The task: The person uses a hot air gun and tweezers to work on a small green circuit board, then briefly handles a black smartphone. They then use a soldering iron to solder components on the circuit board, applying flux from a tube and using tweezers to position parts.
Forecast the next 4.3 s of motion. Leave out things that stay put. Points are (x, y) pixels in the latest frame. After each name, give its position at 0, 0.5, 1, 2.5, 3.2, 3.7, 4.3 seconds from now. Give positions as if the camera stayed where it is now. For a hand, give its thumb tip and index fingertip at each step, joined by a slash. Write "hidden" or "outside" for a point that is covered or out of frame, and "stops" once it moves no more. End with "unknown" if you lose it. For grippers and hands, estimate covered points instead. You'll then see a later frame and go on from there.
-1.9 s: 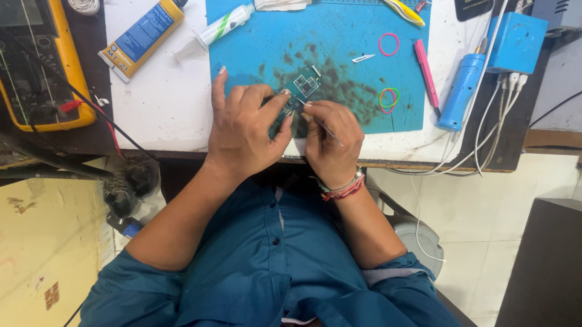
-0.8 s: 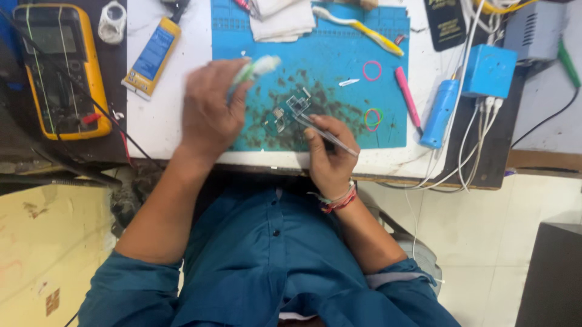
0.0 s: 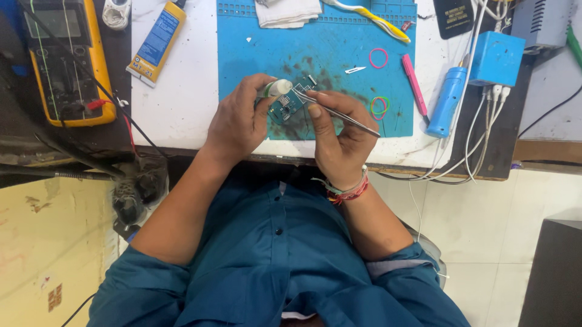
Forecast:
metal tweezers: (339, 114) (337, 114) (337, 114) (336, 115) (321, 122) stops
white and green flux syringe: (276, 89) (277, 91) (277, 90) (231, 46) (224, 47) stops
left hand: (272, 96)/(269, 80) (276, 93)/(274, 76) (274, 94)/(273, 78) (236, 60)/(225, 33) (283, 121)/(279, 102) stops
right hand: (313, 108)/(321, 97) (310, 105)/(318, 97) (311, 106)/(319, 97) (318, 113)/(324, 104) (303, 114)/(309, 110) (302, 114)/(309, 112) (307, 115)/(311, 110)

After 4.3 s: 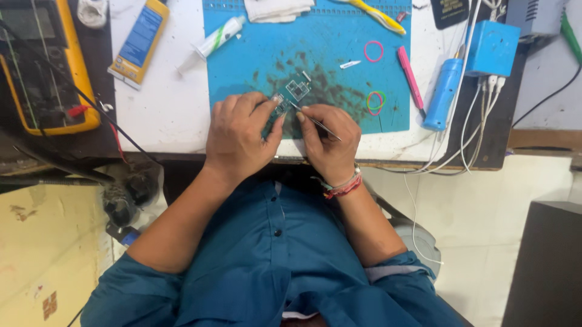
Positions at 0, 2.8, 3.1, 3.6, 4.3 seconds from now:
metal tweezers: (317, 124) (365, 85) stops
black soldering iron: hidden hidden (336, 111) (329, 156) (323, 156)
left hand: (280, 121)/(277, 101) (184, 22)/outside (309, 166)/(310, 130) (276, 126)/(269, 104) (280, 130)/(274, 108)
right hand: (303, 115)/(307, 110) (326, 111)/(338, 95) (304, 132)/(325, 108) (313, 135)/(319, 130) (307, 140)/(314, 137)

